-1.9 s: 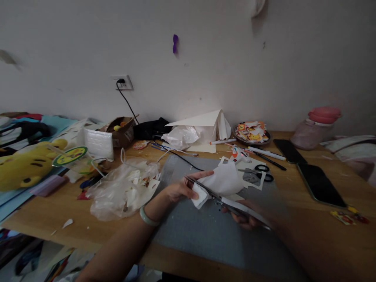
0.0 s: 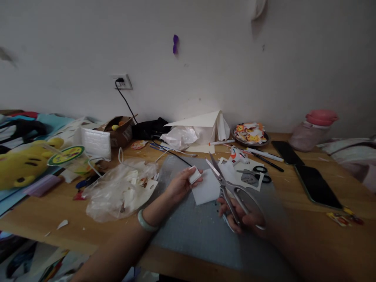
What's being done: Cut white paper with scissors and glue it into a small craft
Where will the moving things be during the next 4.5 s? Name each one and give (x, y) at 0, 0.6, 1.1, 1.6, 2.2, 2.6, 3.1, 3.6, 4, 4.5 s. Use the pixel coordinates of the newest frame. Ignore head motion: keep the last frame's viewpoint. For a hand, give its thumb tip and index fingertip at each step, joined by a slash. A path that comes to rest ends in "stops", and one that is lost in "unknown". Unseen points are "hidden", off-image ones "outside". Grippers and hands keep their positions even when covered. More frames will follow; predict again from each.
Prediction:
large silver scissors: (224, 184) (224, 185) (219, 190) (218, 192) (218, 191) (218, 192) (217, 193) (218, 192) (218, 191) (220, 190)
left hand: (195, 169)/(198, 170) (203, 173)/(204, 175) (198, 168)/(196, 171) (195, 165)/(194, 170) (201, 173)/(194, 173) (201, 175)/(194, 174) (201, 175)/(194, 173) (199, 171)/(195, 173) (202, 174)/(195, 175) (198, 169)/(203, 177)
right hand: (246, 221)/(219, 201) (248, 218)/(219, 202) (248, 213)/(220, 205) (246, 216)/(221, 208) (246, 217)/(220, 209) (243, 218)/(220, 209) (235, 222)/(217, 206) (237, 216)/(218, 208) (245, 209)/(223, 212) (244, 208)/(223, 210)

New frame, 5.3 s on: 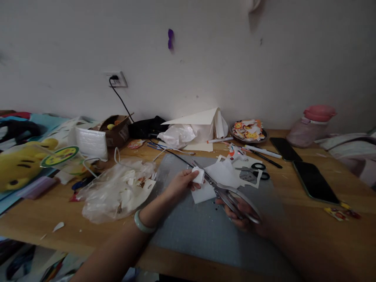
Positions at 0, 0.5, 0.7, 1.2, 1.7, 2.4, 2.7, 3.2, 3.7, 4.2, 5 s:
small folded white paper piece: (199, 175) (197, 175) (196, 175) (191, 175) (191, 176) (191, 177) (191, 178) (194, 181) (205, 191) (192, 172) (195, 175)
left hand: (202, 172)/(203, 180) (199, 170)/(199, 178) (199, 170)/(198, 177) (196, 173)/(193, 180) (196, 174)/(192, 180) (198, 176)/(192, 182) (198, 176)/(192, 182) (199, 179)/(194, 184) (211, 186)/(206, 193) (196, 168)/(194, 177) (200, 170)/(198, 175)
right hand: (240, 205)/(222, 208) (239, 208)/(219, 207) (238, 210)/(220, 208) (236, 218)/(216, 206) (232, 218)/(216, 206) (238, 217)/(217, 207) (234, 219)/(216, 206) (243, 209)/(218, 208) (244, 211)/(222, 211) (248, 206)/(224, 210) (241, 215)/(223, 209)

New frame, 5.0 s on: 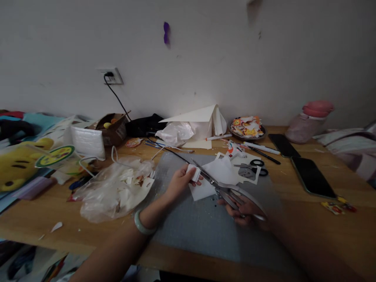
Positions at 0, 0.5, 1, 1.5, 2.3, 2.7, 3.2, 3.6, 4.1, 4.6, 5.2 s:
left hand: (199, 167)/(197, 172) (197, 167)/(194, 173) (196, 168)/(193, 174) (195, 169)/(193, 175) (195, 168)/(192, 174) (195, 169)/(193, 175) (195, 169)/(192, 175) (195, 169)/(193, 175) (197, 171)/(194, 178) stops
right hand: (239, 212)/(222, 206) (238, 208)/(221, 205) (243, 205)/(219, 205) (241, 205)/(220, 207) (238, 210)/(221, 208) (237, 209)/(222, 208) (236, 208)/(222, 207) (243, 202)/(221, 207) (235, 216)/(218, 206) (234, 216)/(218, 205) (241, 203)/(220, 208)

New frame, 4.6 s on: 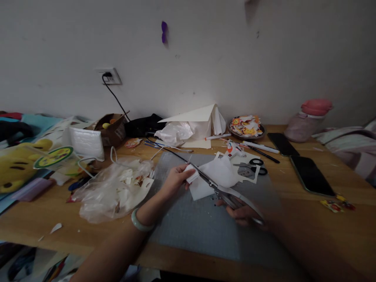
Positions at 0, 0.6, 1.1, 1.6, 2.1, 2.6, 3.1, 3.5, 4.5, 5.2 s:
right hand: (233, 215)/(217, 204) (240, 201)/(219, 207) (233, 209)/(217, 206) (235, 204)/(217, 206) (236, 218)/(218, 208) (241, 205)/(218, 207) (242, 206)/(219, 208) (236, 219)/(219, 207) (239, 210)/(218, 207) (240, 207)/(218, 209)

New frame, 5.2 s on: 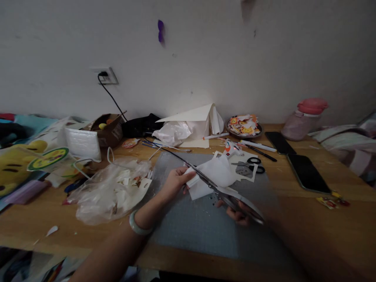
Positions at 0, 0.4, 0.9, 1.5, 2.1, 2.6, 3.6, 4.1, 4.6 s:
large silver scissors: (217, 190) (217, 189) (218, 188) (217, 187) (221, 179) (221, 177) (215, 183) stops
small folded white paper piece: (192, 177) (192, 177) (195, 181) (194, 178) (197, 176) (201, 175) (187, 166) stops
left hand: (197, 172)/(192, 181) (197, 172)/(192, 181) (201, 177)/(196, 185) (199, 174)/(197, 180) (199, 176)/(197, 176) (205, 177)/(198, 174) (191, 164)/(187, 163) (193, 166)/(190, 170) (195, 166)/(192, 169)
right hand: (239, 205)/(217, 208) (238, 205)/(218, 208) (245, 203)/(220, 207) (243, 206)/(219, 206) (244, 195)/(222, 196) (240, 192)/(217, 194) (243, 206)/(217, 200) stops

